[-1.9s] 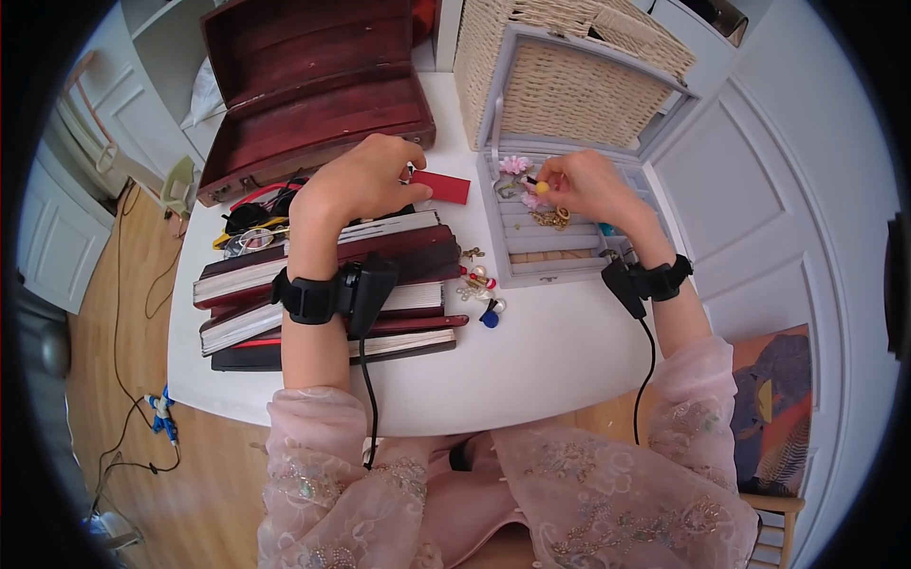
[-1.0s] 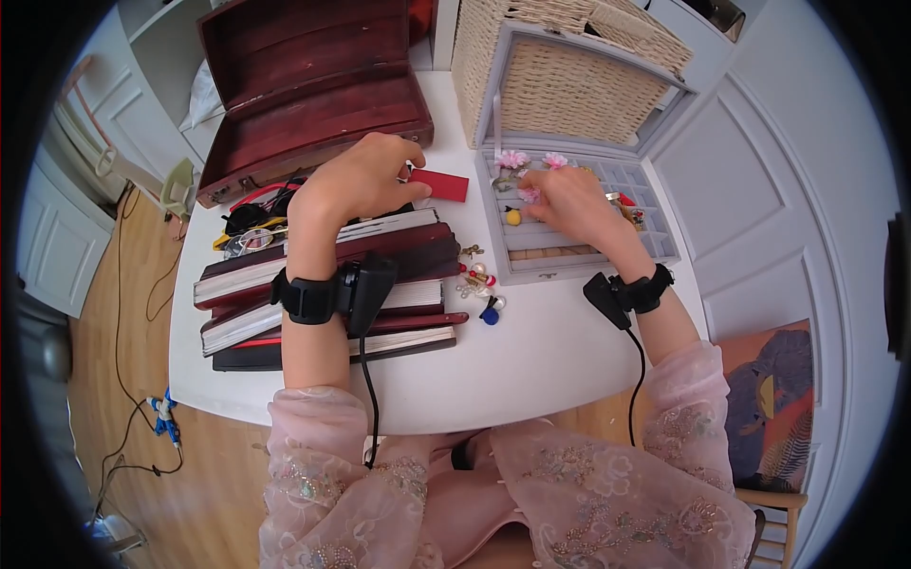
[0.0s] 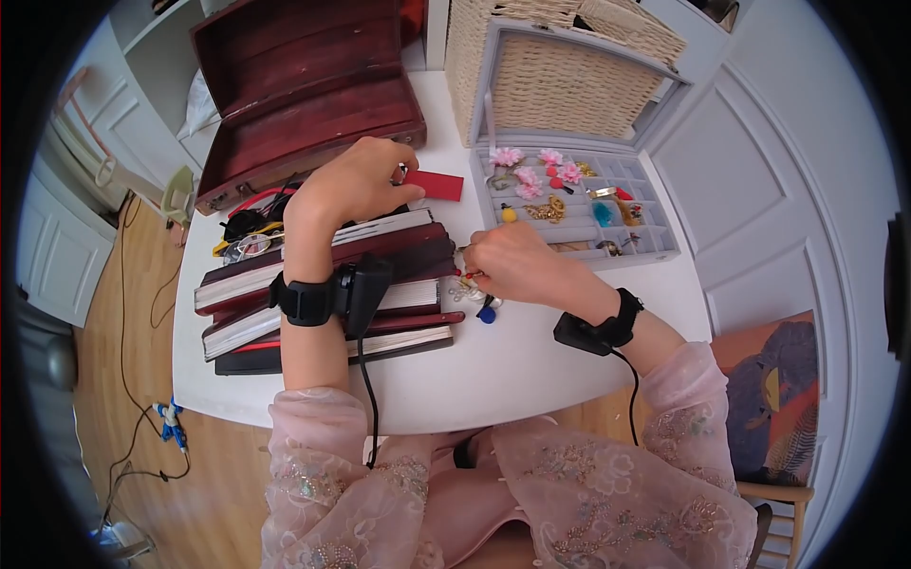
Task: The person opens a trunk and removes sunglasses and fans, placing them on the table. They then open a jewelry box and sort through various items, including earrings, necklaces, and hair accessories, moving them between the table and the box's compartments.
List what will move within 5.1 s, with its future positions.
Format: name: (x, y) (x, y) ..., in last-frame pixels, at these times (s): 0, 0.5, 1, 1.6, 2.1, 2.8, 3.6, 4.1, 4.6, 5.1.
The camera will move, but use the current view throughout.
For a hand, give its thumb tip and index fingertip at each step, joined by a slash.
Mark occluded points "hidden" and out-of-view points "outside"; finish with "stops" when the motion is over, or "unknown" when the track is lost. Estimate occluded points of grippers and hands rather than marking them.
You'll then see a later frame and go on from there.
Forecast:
red bead earring: (471, 275) (490, 242) (582, 193) (584, 204) (585, 213) stops
bronze ornament: (467, 250) (467, 250) (467, 250) (467, 250) (460, 246) (537, 245) hidden hidden (536, 248) (536, 248)
pearl earring with yellowish accent: (464, 285) (464, 285) (464, 285) (464, 285) (464, 285) (464, 285) (464, 285) (468, 279) (628, 212) (658, 222)
right hand: (484, 277)/(489, 268) (512, 249)/(512, 241) (595, 201)/(598, 197) (528, 211)/(533, 205) (468, 245)/(471, 239) (553, 239)/(554, 238) (490, 274)/(496, 270) (478, 281)/(487, 274) (637, 215)/(644, 215) (662, 217)/(667, 216)

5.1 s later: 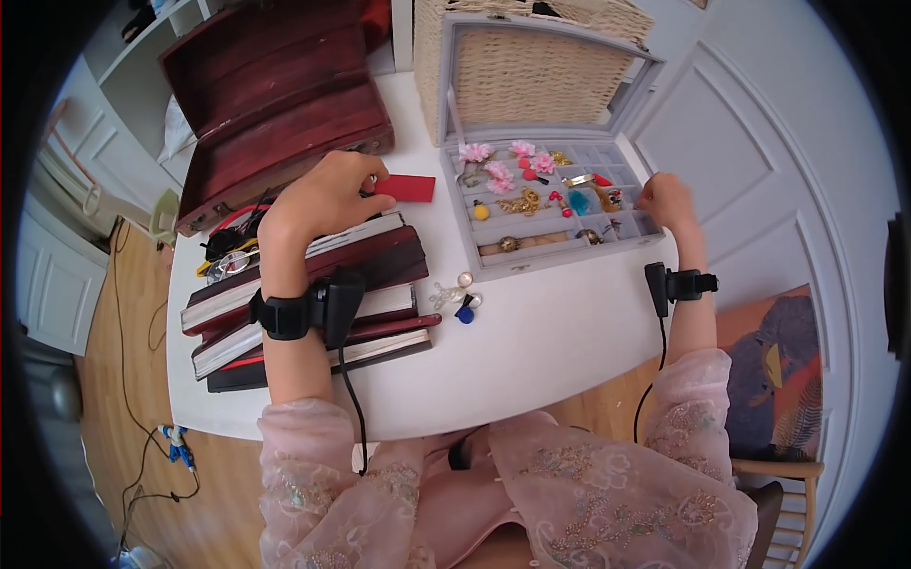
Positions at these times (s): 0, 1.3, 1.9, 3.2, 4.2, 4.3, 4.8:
round pearl and gold earring: (464, 279) (461, 271) (605, 168) hidden hidden hidden hidden
black and pearl earring: (473, 299) (473, 299) (473, 299) (473, 299) (493, 269) (513, 242) (591, 155)
right hand: (643, 201)/(648, 199) (477, 279)/(478, 275) (613, 170)/(616, 164) (483, 291)/(482, 278) (498, 281)/(495, 269) (516, 255)/(512, 244) (596, 161)/(594, 150)

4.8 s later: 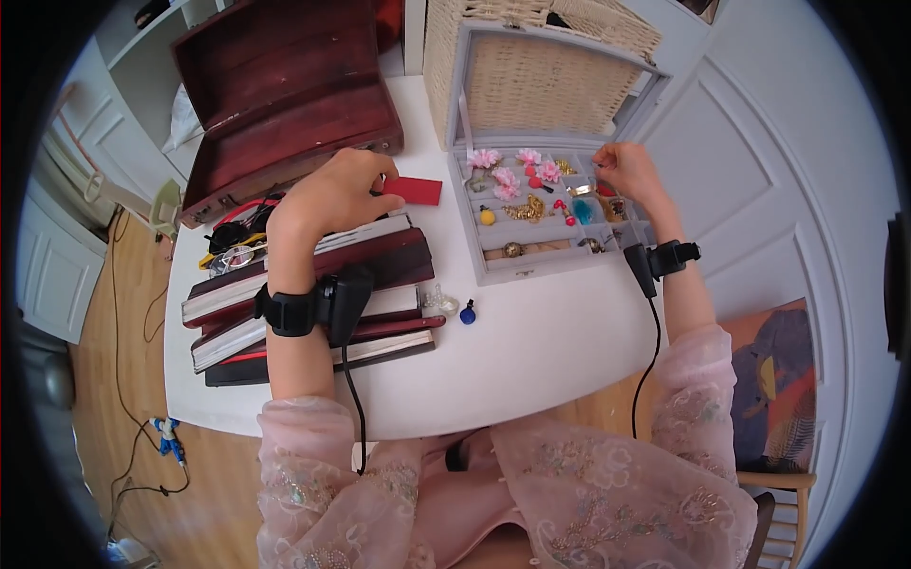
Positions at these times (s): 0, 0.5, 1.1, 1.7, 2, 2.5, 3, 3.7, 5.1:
blue ball earring: (467, 316) (467, 316) (467, 316) (482, 287) (588, 165) (610, 165) stops
clear crystal and pearl earring: (443, 303) (443, 303) (443, 303) (443, 303) (443, 303) (443, 303) (443, 303) (439, 297) (638, 224)
right hand: (601, 171)/(599, 161) (593, 166)/(589, 155) (492, 278)/(488, 267) (491, 276)/(487, 271) (594, 161)/(594, 157) (615, 154)/(616, 150) (523, 189)/(523, 183) (468, 296)/(460, 288) (646, 228)/(646, 221)

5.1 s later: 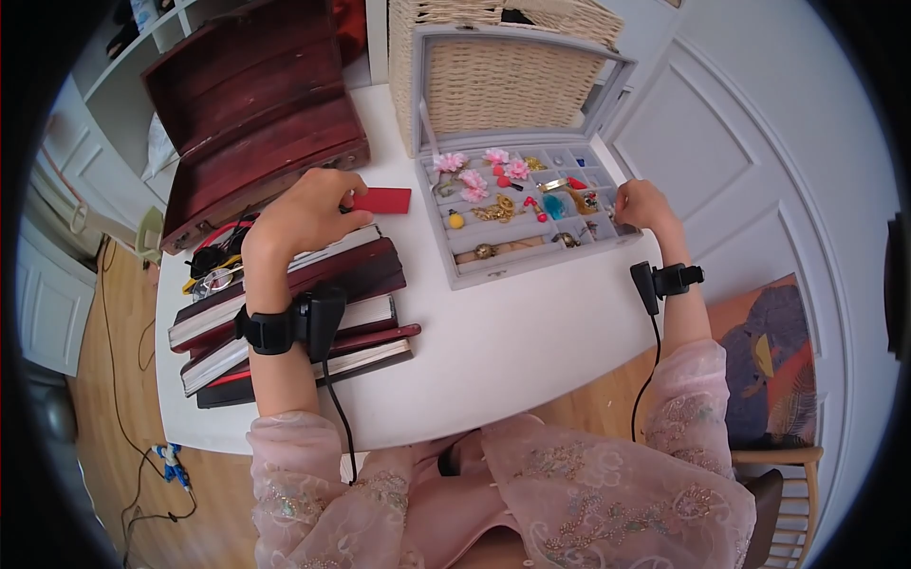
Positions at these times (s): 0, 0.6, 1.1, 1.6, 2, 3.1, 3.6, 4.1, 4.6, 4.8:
grey jewelry box with glass lid: (517, 151) (517, 151) (517, 146) (515, 148) (515, 149) (523, 167) (524, 179) (526, 194) (531, 203) (532, 204)
right hand: (624, 217)/(623, 210) (619, 197)/(619, 191) (531, 60)/(529, 32) (533, 53)/(525, 29) (536, 57)/(528, 34) (550, 73)/(560, 75) (563, 104)/(571, 97) (572, 135)/(589, 126) (574, 169)/(584, 149) (573, 178)/(584, 156)

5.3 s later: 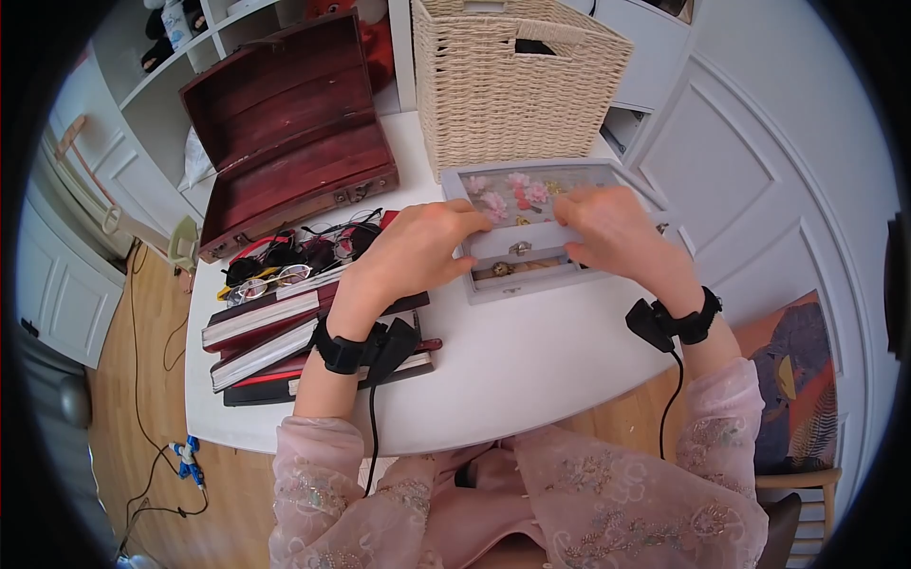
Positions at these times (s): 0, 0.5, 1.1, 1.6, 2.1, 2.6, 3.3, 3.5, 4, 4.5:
dark round sunglasses: hidden (347, 245) (347, 245) (347, 245) (347, 245) (347, 247) (330, 185) (321, 145) (340, 153) (345, 154)
left hand: (469, 257)/(486, 227) (467, 276)/(475, 266) (467, 282)/(474, 268) (455, 280)/(455, 260) (279, 249)/(279, 244) (325, 229)/(324, 221) (310, 169)/(312, 164) (306, 135)/(307, 132) (327, 137)/(327, 137) (330, 132)/(329, 134)
right hand: (577, 239)/(572, 217) (563, 269)/(556, 259) (546, 270)/(547, 263) (503, 263)/(504, 252) (402, 221)/(404, 210) (437, 204)/(436, 193) stops

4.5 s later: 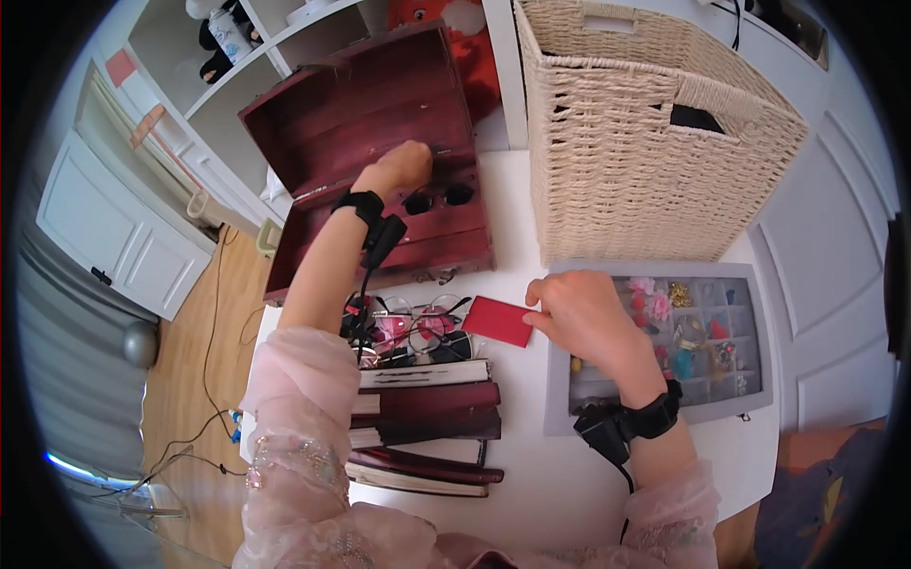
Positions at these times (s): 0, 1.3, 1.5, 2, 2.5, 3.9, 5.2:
dark round sunglasses: (438, 198) (441, 196) (440, 194) (419, 180) (421, 334) (423, 341) (423, 341)
maroon folding fan: (384, 403) (384, 403) (384, 403) (384, 403) (384, 403) (386, 395) (389, 203)
left hand: (420, 172)/(420, 173) (431, 198)/(432, 189) (428, 199)/(426, 192) (399, 167)/(397, 165) (394, 314)/(400, 308) (331, 418)/(343, 391) (359, 225)/(360, 204)

